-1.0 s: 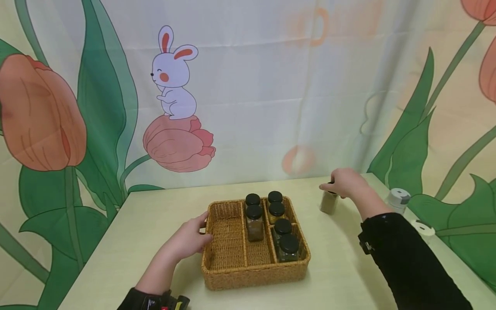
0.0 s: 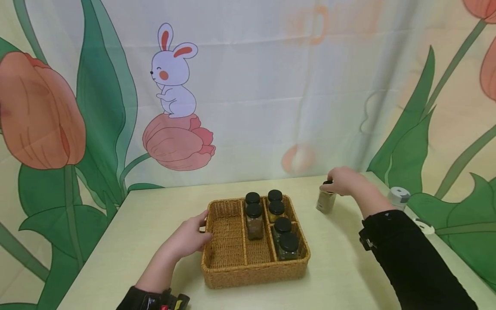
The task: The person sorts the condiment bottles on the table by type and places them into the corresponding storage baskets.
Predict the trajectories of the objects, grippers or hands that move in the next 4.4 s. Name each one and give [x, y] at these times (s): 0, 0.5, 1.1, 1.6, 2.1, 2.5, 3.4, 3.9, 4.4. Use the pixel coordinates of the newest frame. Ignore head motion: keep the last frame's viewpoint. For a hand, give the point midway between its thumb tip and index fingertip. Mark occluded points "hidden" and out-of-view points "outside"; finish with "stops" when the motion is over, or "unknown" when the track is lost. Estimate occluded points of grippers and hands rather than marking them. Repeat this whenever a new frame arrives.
black-lidded glass jar of tan spice: [325, 199] [325, 199] [324, 198] [325, 198] [326, 198] [325, 195] [322, 188] [321, 184] [317, 184]
right hand: [322, 188] [317, 184] [315, 184] [317, 186] [318, 186] [317, 184] [315, 177] [314, 173] [309, 173]

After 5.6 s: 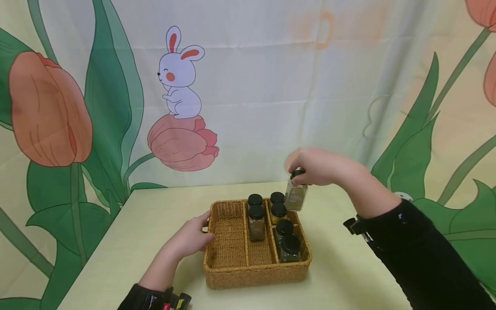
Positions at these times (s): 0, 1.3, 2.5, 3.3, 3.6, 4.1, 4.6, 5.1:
black-lidded glass jar of tan spice: [296, 191] [269, 205] [262, 219] [260, 227] [259, 231] [259, 237] [257, 240] [257, 241]
right hand: [294, 183] [260, 194] [252, 205] [251, 215] [250, 219] [250, 224] [248, 228] [247, 229]

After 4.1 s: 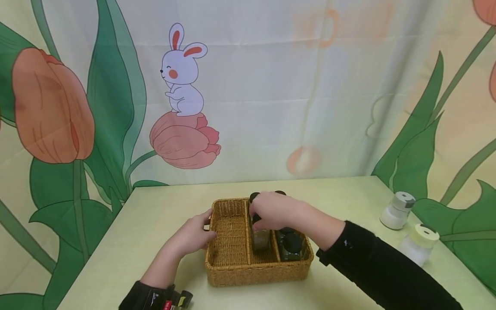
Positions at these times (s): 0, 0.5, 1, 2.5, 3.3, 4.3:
right hand: [252, 223] [250, 226] [250, 227] [267, 200] [319, 196] [372, 219]

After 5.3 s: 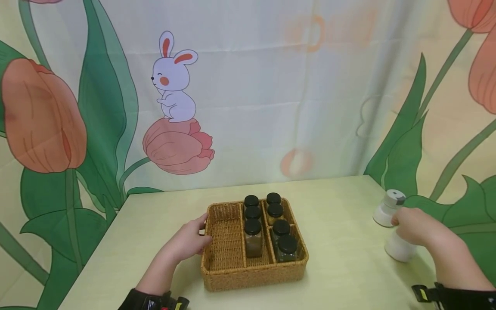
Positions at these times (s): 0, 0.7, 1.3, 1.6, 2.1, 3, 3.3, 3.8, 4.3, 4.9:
white shaker with pale yellow lid: [402, 244] [395, 239] [376, 235] [371, 233] [369, 232] [368, 232] [368, 231] [365, 224] [362, 215] [355, 207]
right hand: [391, 223] [384, 220] [365, 218] [360, 219] [358, 219] [358, 220] [358, 218] [355, 210] [352, 200] [345, 191]

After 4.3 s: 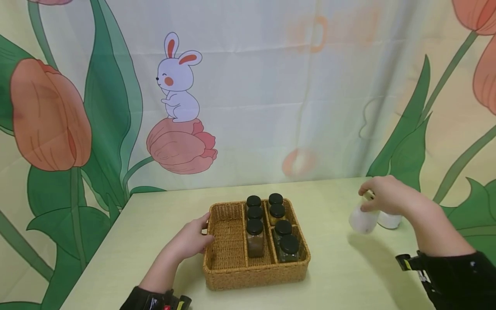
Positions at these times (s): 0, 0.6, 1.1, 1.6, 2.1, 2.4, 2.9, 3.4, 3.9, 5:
white shaker with pale yellow lid: [365, 214] [359, 206] [346, 199] [328, 194] [308, 188] [297, 184] [275, 181] [254, 183] [236, 189] [228, 205]
right hand: [354, 201] [348, 192] [336, 187] [318, 182] [300, 178] [289, 175] [268, 171] [246, 172] [228, 180] [220, 195]

